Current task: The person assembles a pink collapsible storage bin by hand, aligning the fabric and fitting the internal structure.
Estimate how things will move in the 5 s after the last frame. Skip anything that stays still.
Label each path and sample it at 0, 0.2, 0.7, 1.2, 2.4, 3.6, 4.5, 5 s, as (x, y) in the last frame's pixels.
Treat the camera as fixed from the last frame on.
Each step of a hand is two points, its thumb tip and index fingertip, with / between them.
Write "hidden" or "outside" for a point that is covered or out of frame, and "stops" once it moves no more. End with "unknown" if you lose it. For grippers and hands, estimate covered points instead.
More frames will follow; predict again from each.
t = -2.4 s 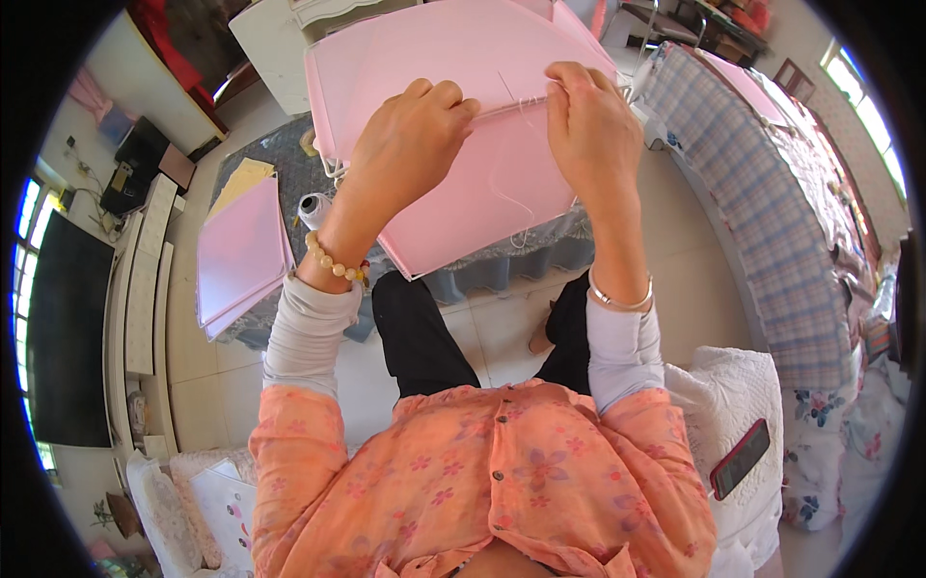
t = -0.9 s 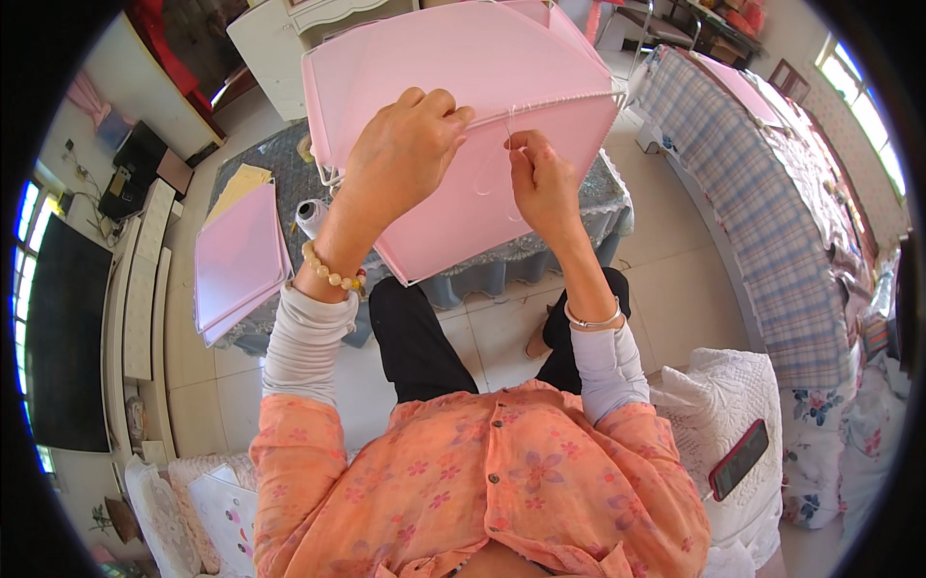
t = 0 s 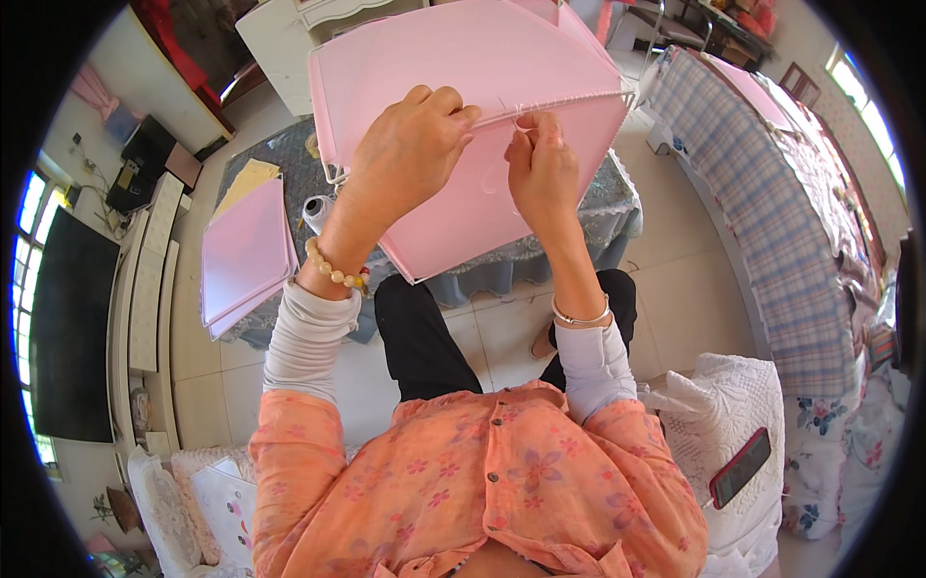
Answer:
sewing needle with white thread: (515, 121) (509, 111) (498, 95) (496, 43) hidden (503, 147) (498, 136) (491, 119)
left hand: (463, 137)/(472, 117) (462, 135)/(475, 115) (465, 139)/(472, 123) (488, 89)/(493, 83) unknown
right hand: (519, 132)/(519, 128) (516, 123)/(518, 121) (506, 95)/(516, 98) (490, 17)/(492, 23) (543, 47)/(536, 48) (511, 159)/(504, 147) (508, 140)/(497, 127) (499, 125)/(497, 121)

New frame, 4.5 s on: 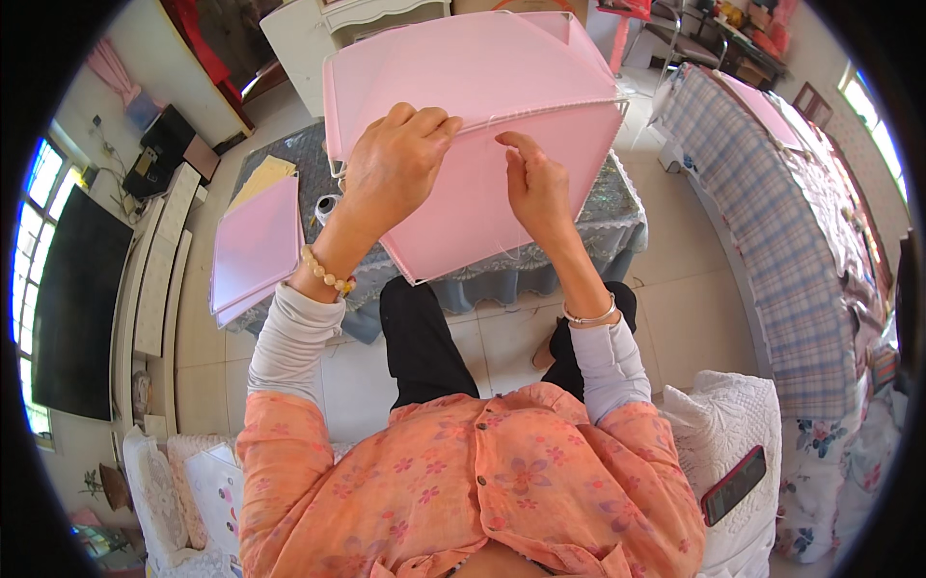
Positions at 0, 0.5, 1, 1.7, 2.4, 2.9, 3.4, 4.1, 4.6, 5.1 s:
sewing needle with white thread: (502, 144) (497, 128) (476, 102) (393, 47) (537, 114) (496, 149) (496, 148) (483, 122) (485, 105) (435, 53)
left hand: (439, 146)/(455, 123) (438, 149)/(457, 126) (450, 136)/(455, 124) (383, 46)/(385, 53) (470, 123)/(470, 95) (446, 146)/(461, 121) (446, 146)/(460, 123) (445, 141)/(460, 125) (473, 93)/(469, 102) (431, 47)/(443, 61)
right hand: (512, 149)/(502, 136) (504, 134)/(503, 130) (550, 100)/(548, 89) (525, 86)/(516, 88) (531, 137)/(530, 134) (503, 163)/(502, 153) (503, 160)/(499, 149) (490, 129)/(491, 122) (534, 96)/(526, 95) (531, 97)/(523, 97)

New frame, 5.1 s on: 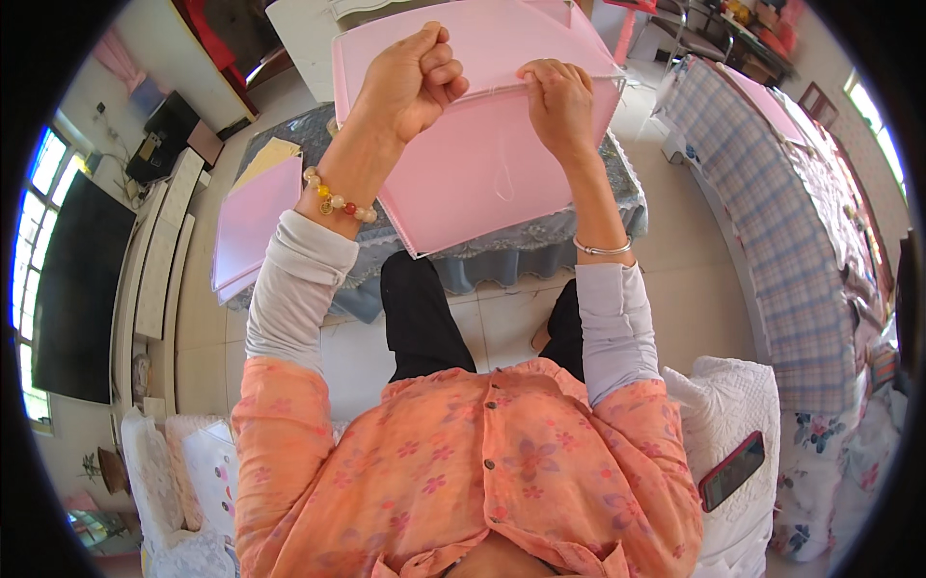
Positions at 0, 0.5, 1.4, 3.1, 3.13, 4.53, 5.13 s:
sewing needle with white thread: (440, 29) (83, 172) (430, 241) (478, 115) (477, 115) (509, 91) (476, 127)
left hand: (436, 24)/(447, 36) (77, 177)/(76, 193) (406, 260)/(426, 252) (434, 118)/(451, 96) (434, 118)/(450, 96) (428, 120)/(440, 98) (426, 119)/(436, 101)
right hand: (531, 75)/(524, 74) (531, 75)/(526, 76) (438, 225)/(418, 227) (486, 120)/(481, 113) (486, 117)/(481, 111) (508, 92)/(512, 89) (484, 132)/(484, 129)

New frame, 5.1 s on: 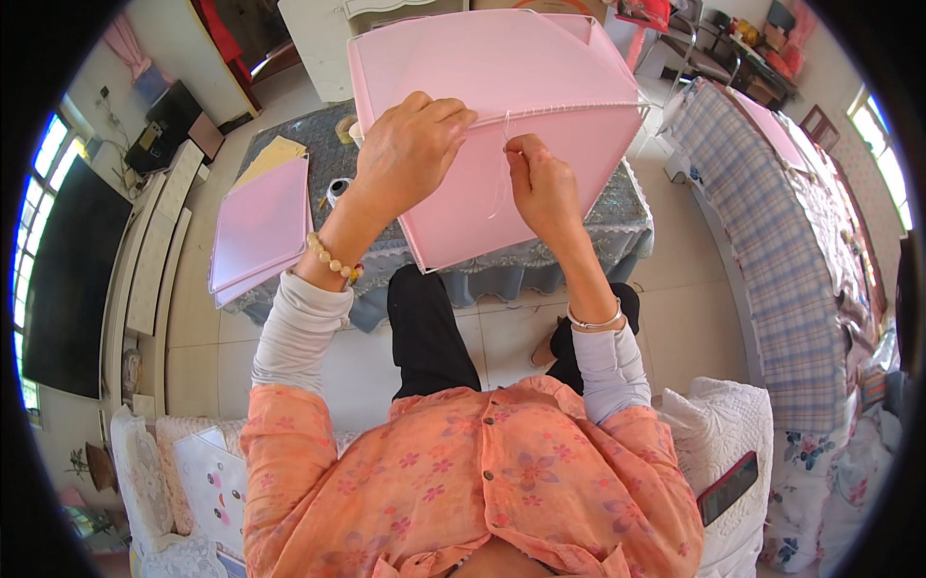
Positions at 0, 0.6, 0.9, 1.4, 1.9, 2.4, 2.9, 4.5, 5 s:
pink fabric storage bin: (495, 126) (495, 123) (494, 126) (488, 129) (491, 129) (497, 128) (494, 126) (475, 126) (471, 129)
sewing needle with white thread: (506, 147) (507, 136) (502, 126) (488, 103) (492, 71) (508, 45) (353, 23) hidden (382, 314)
left hand: (458, 136)/(469, 118) (456, 138)/(471, 118) (455, 138)/(471, 120) (456, 137)/(471, 124) (455, 137)/(473, 123) (496, 71)/(500, 86) (334, 16)/(346, 21) unknown
right hand: (512, 153)/(512, 150) (510, 142)/(509, 142) (507, 132)/(510, 133) (524, 106)/(526, 105) (485, 65)/(499, 67) (521, 48)/(521, 53) (525, 69)/(514, 69) (503, 70)/(496, 70) (480, 146)/(466, 145)

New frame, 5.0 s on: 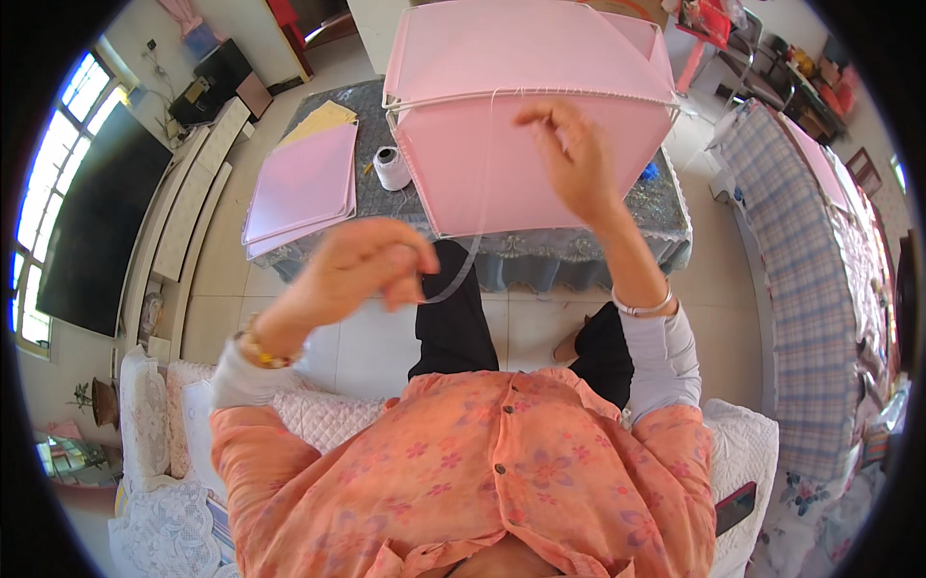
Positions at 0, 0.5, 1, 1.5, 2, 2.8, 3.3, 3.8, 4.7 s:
sewing needle with white thread: (421, 275) (518, 215) (492, 125) (558, 72) (540, 26) (547, 25) (585, 157) (544, 131) (518, 127)
left hand: (405, 242)/(422, 259) (514, 226)/(524, 239) (477, 106)/(484, 83) (481, 122)/(496, 77) (478, 125)/(498, 76) (485, 106)/(483, 75) (479, 86)/(482, 66) (488, 117)/(495, 116) (515, 115)/(516, 124)
right hand: (537, 128)/(523, 126) (528, 209)/(504, 200) (493, 126)/(488, 121) (561, 75)/(567, 78) (543, 25)/(549, 25) (541, 5)/(531, 29) (594, 151)/(590, 148) (555, 138)/(552, 132) (521, 126)/(520, 133)

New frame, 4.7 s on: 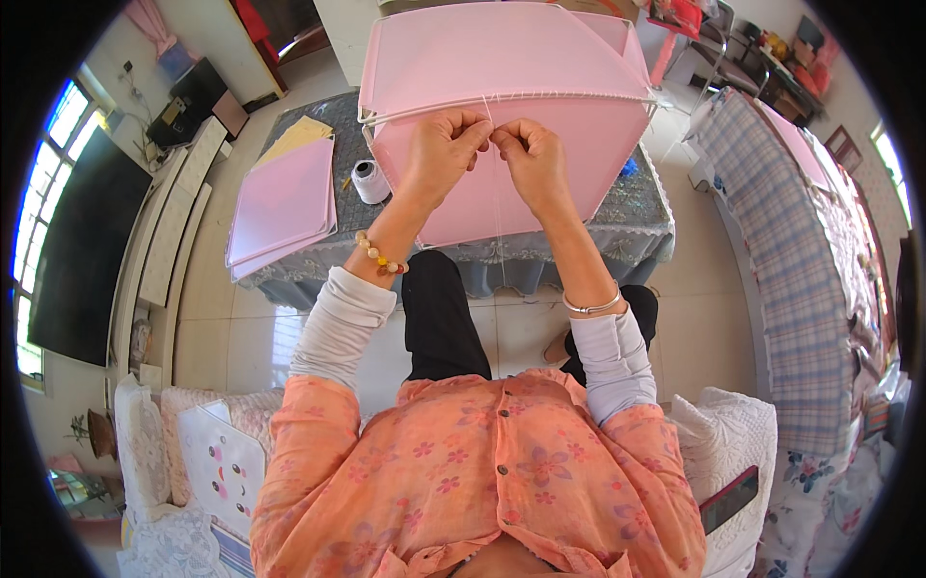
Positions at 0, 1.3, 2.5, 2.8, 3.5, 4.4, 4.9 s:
sewing needle with white thread: (492, 134) (476, 135) (422, 72) (426, 66) (454, 87) (475, 311) (623, 239)
left hand: (488, 123)/(490, 131) (460, 131)/(465, 136) (411, 45)/(434, 58) (417, 50)/(434, 69) (450, 80)/(451, 99) (474, 320)/(478, 328) (387, 138)/(365, 96)
right hand: (495, 133)/(494, 140) (527, 105)/(524, 106) (475, 97)/(473, 81) (484, 74)/(480, 78) (464, 44)/(467, 60) (489, 224)/(471, 228) (625, 236)/(613, 248)

